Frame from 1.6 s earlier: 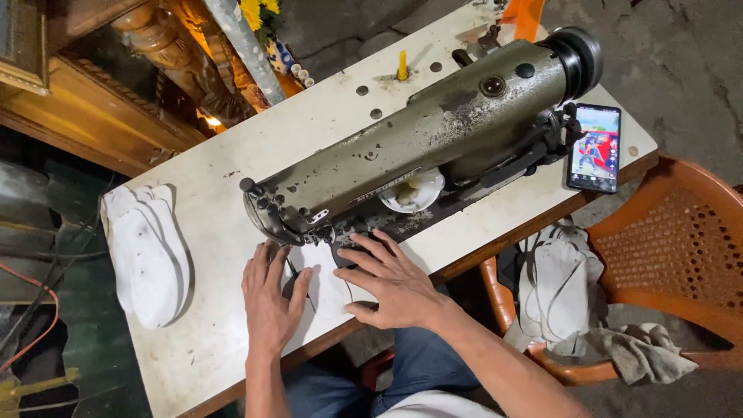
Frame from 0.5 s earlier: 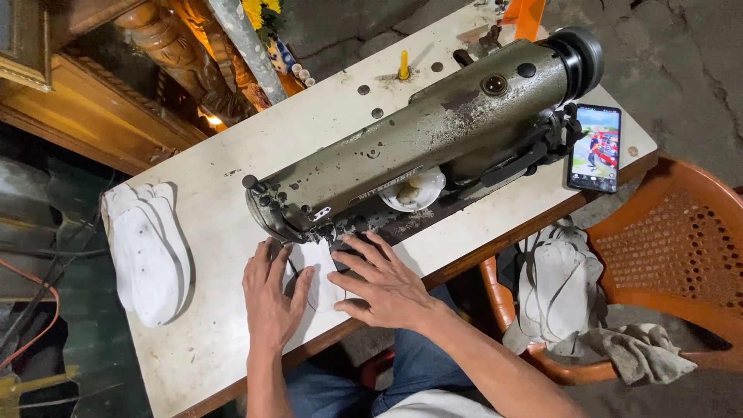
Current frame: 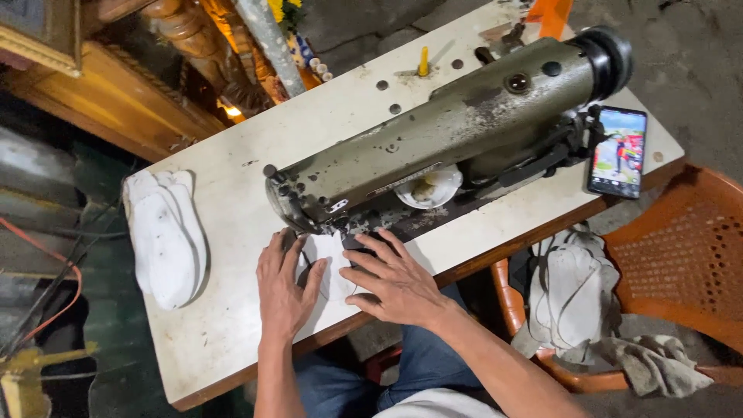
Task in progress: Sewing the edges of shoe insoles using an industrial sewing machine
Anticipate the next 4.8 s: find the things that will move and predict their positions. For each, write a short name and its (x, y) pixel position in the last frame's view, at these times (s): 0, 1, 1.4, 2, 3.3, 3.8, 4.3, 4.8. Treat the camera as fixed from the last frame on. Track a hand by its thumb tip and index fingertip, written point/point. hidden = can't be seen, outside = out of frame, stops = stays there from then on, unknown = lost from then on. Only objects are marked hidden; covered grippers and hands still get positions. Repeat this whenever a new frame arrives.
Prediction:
left hand: (326, 259)/(305, 239) (325, 263)/(306, 238) (325, 263)/(305, 238) (323, 263)/(304, 238) (299, 259)/(302, 239) (300, 260)/(301, 239) (303, 255)/(301, 242) (306, 254)/(301, 241)
right hand: (344, 301)/(334, 274) (347, 296)/(343, 268) (347, 296)/(341, 267) (347, 296)/(342, 268) (346, 291)/(344, 255) stops

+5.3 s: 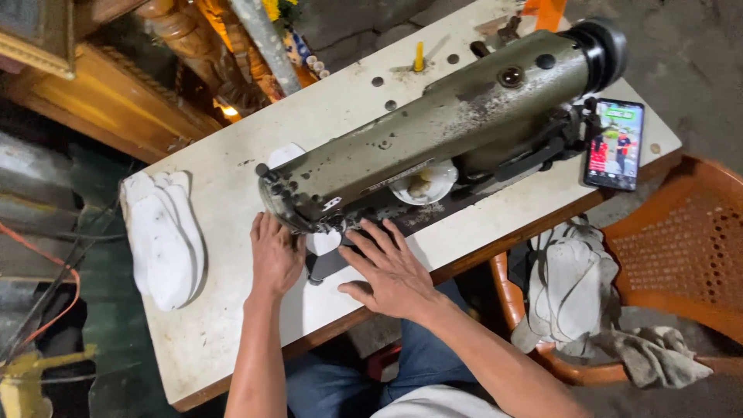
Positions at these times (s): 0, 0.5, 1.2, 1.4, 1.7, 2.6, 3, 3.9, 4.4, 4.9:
white shoe insole: (322, 240) (323, 238) (271, 224) (273, 230) (277, 250) (312, 266) (326, 267) stops
left hand: (302, 237)/(299, 212) (302, 239)/(293, 213) (305, 250)/(290, 235) (306, 255)/(292, 240) (311, 267)/(296, 255) (338, 295)/(320, 275) (352, 305)/(333, 282) (356, 339)/(337, 308) (355, 334)/(339, 307) (350, 334)/(334, 308)

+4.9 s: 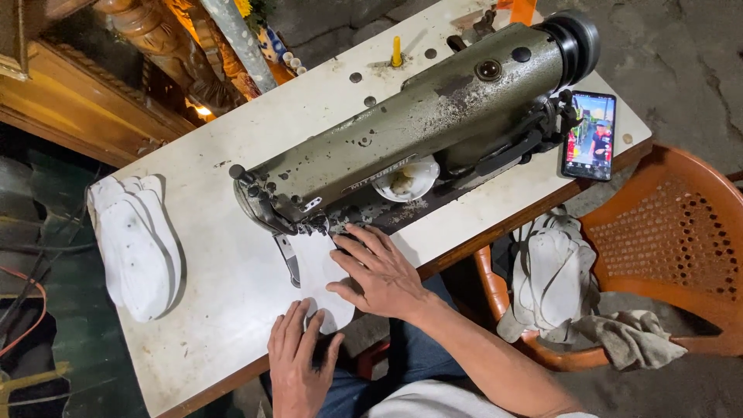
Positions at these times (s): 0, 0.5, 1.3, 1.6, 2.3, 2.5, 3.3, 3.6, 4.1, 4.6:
white shoe insole: (317, 273) (316, 270) (315, 266) (315, 266) (315, 263) (314, 262) (314, 261) stops
left hand: (341, 338)/(323, 312) (337, 335)/(323, 311) (335, 326)/(321, 305) (332, 322)/(319, 303) (330, 316)/(313, 296) (330, 316)/(312, 293) (331, 310)/(312, 288) (331, 308)/(311, 284) (327, 301)/(310, 280) (317, 294)/(303, 271)

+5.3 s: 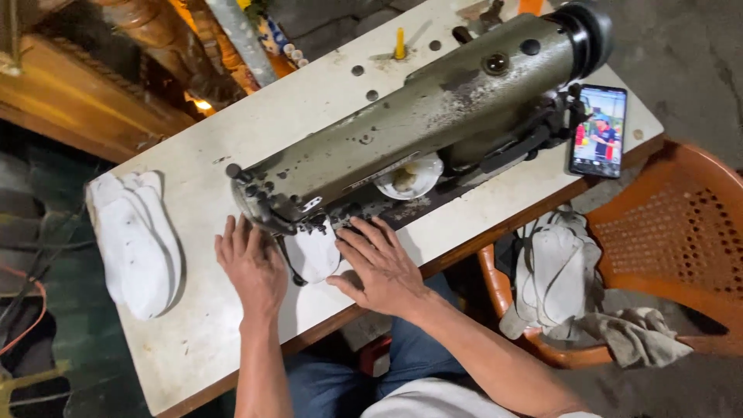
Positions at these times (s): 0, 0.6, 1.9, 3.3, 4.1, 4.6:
left hand: (268, 241)/(266, 221) (273, 243)/(272, 218) (276, 246)/(283, 226) (276, 245)/(286, 234) (276, 245)/(287, 228) (274, 248)/(283, 228)

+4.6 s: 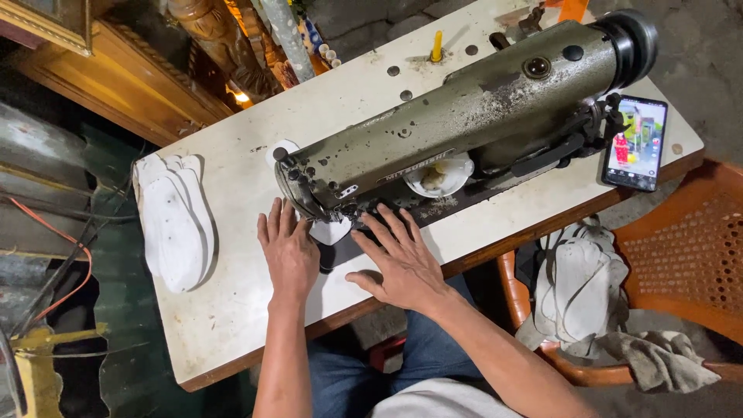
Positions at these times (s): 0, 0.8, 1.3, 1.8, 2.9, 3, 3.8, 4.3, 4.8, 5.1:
white shoe insole: (329, 230) (284, 209) (282, 230) (296, 242) (326, 265) (328, 267) (333, 268) (338, 262) (337, 258) (337, 255)
left hand: (301, 237)/(311, 219) (313, 238)/(310, 223) (321, 247)/(312, 236) (315, 262)/(307, 246) (357, 315)/(340, 291) (362, 322)/(343, 295) (365, 333)/(346, 297) (365, 329)/(352, 297) (363, 325)/(352, 296) (361, 323)/(350, 294)

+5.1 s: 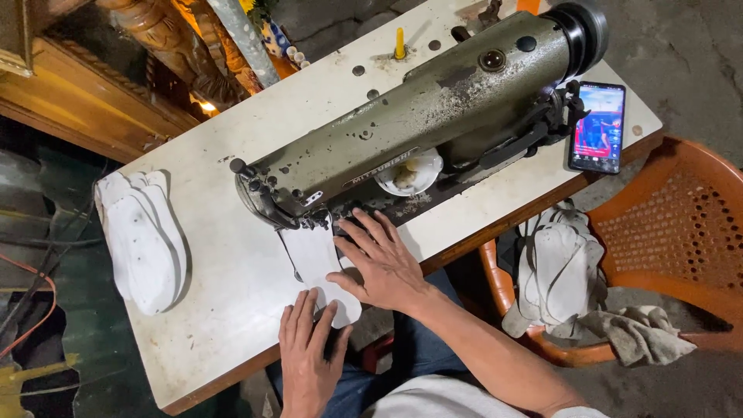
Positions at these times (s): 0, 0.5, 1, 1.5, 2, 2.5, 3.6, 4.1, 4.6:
white shoe insole: (318, 264) (315, 262) (312, 261) (312, 259) (313, 257) (315, 255) (316, 248) (324, 245) (324, 248)
left hand: (349, 330)/(335, 302) (344, 330)/(333, 301) (343, 325)/(332, 298) (342, 321)/(331, 294) (344, 315)/(332, 288) (347, 314)/(331, 286) (328, 289)/(310, 261) (327, 276)/(309, 257) (327, 281)/(307, 261)
right hand: (330, 278)/(337, 241) (329, 278)/(336, 240) (329, 277)/(332, 243) (330, 278)/(333, 244) (330, 278)/(333, 245) (333, 279)/(335, 246) (336, 300)/(326, 284) unknown

